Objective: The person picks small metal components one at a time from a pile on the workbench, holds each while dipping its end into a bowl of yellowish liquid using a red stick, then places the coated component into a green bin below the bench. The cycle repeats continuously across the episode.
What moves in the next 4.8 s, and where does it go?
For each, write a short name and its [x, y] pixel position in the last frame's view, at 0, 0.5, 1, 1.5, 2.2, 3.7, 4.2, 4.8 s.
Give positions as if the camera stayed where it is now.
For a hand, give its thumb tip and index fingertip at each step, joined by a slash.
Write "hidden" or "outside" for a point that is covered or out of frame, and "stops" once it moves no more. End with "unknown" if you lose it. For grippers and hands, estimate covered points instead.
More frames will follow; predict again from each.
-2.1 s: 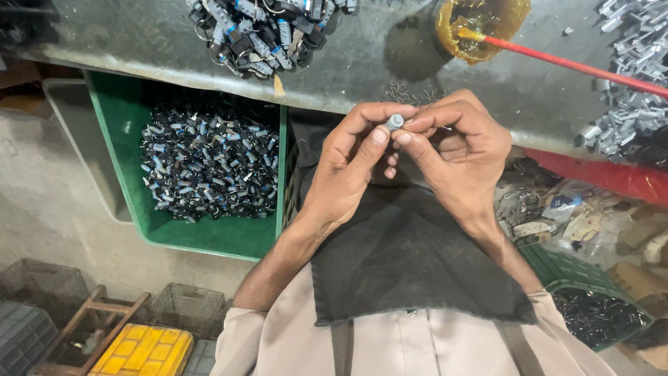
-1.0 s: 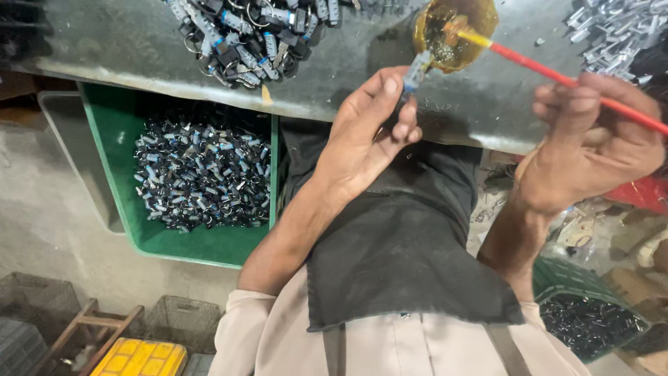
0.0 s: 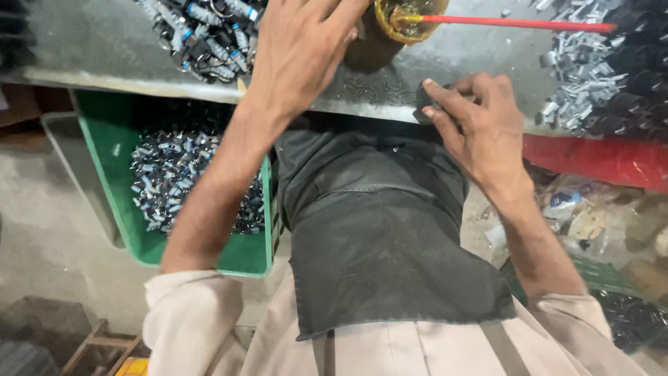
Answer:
red stick with yellow tip: [509, 22] [509, 22] [509, 22] [509, 22] [509, 22] [509, 22] [509, 22] [529, 43]
grey lock cylinder with key: hidden hidden hidden hidden hidden [369, 130] [377, 102] [393, 59]
left hand: [347, 23]/outside [399, 151]/[405, 132] [400, 134]/[392, 139] [401, 95]/[395, 99] [328, 79]/[318, 68] [358, 139]/[370, 127] [360, 118]/[370, 101] [368, 72]/[391, 65]
right hand: [426, 112]/[427, 89] [439, 135]/[450, 130] [409, 148]/[414, 138] [415, 113]/[421, 101] [377, 136]/[383, 130] [378, 141]/[390, 135] [487, 74]/[529, 44] [557, 43]/[564, 36]

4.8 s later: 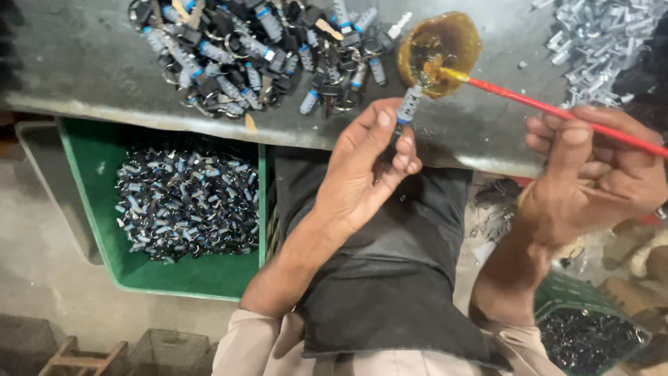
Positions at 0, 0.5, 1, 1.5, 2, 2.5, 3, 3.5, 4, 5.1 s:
red stick with yellow tip: [555, 112] [518, 100] [518, 100] [518, 100] [518, 100] [518, 100] [518, 100] [518, 100] [546, 95] [525, 95]
grey lock cylinder with key: [359, 76] [359, 76] [364, 75] [377, 164] [381, 171] [380, 173] [380, 174] [387, 186] [406, 146] hidden
left hand: [382, 119]/[405, 112] [190, 177]/[183, 167] [366, 85]/[349, 72] [371, 174]/[378, 153] [373, 181]/[382, 161] [371, 181]/[384, 161] [372, 180]/[384, 162] [373, 188]/[394, 181] [390, 159]/[398, 143] [191, 192]/[184, 181]
right hand: [578, 109]/[583, 101] [361, 173]/[356, 146] [375, 172]/[383, 167] [392, 174]/[406, 168] [394, 177]/[406, 173] [389, 179]/[400, 173] [385, 180]/[401, 176] [390, 197]/[425, 169] [532, 109]/[537, 98] [377, 154]/[373, 128]

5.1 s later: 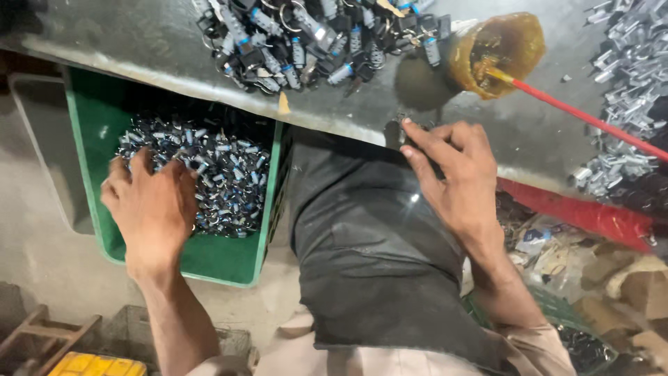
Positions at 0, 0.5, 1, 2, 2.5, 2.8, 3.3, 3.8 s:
left hand: [209, 167]/[203, 155] [357, 97]/[344, 69] [398, 134]/[402, 128] [385, 120]/[398, 113] [403, 104]/[399, 101] [381, 107]/[365, 90] outside outside
right hand: [406, 152]/[408, 124] [382, 157]/[383, 119] [423, 122]/[424, 121] [370, 90]/[339, 82] [379, 91]/[375, 78] [419, 112]/[428, 112] [443, 163]/[446, 173] [419, 158]/[426, 157]

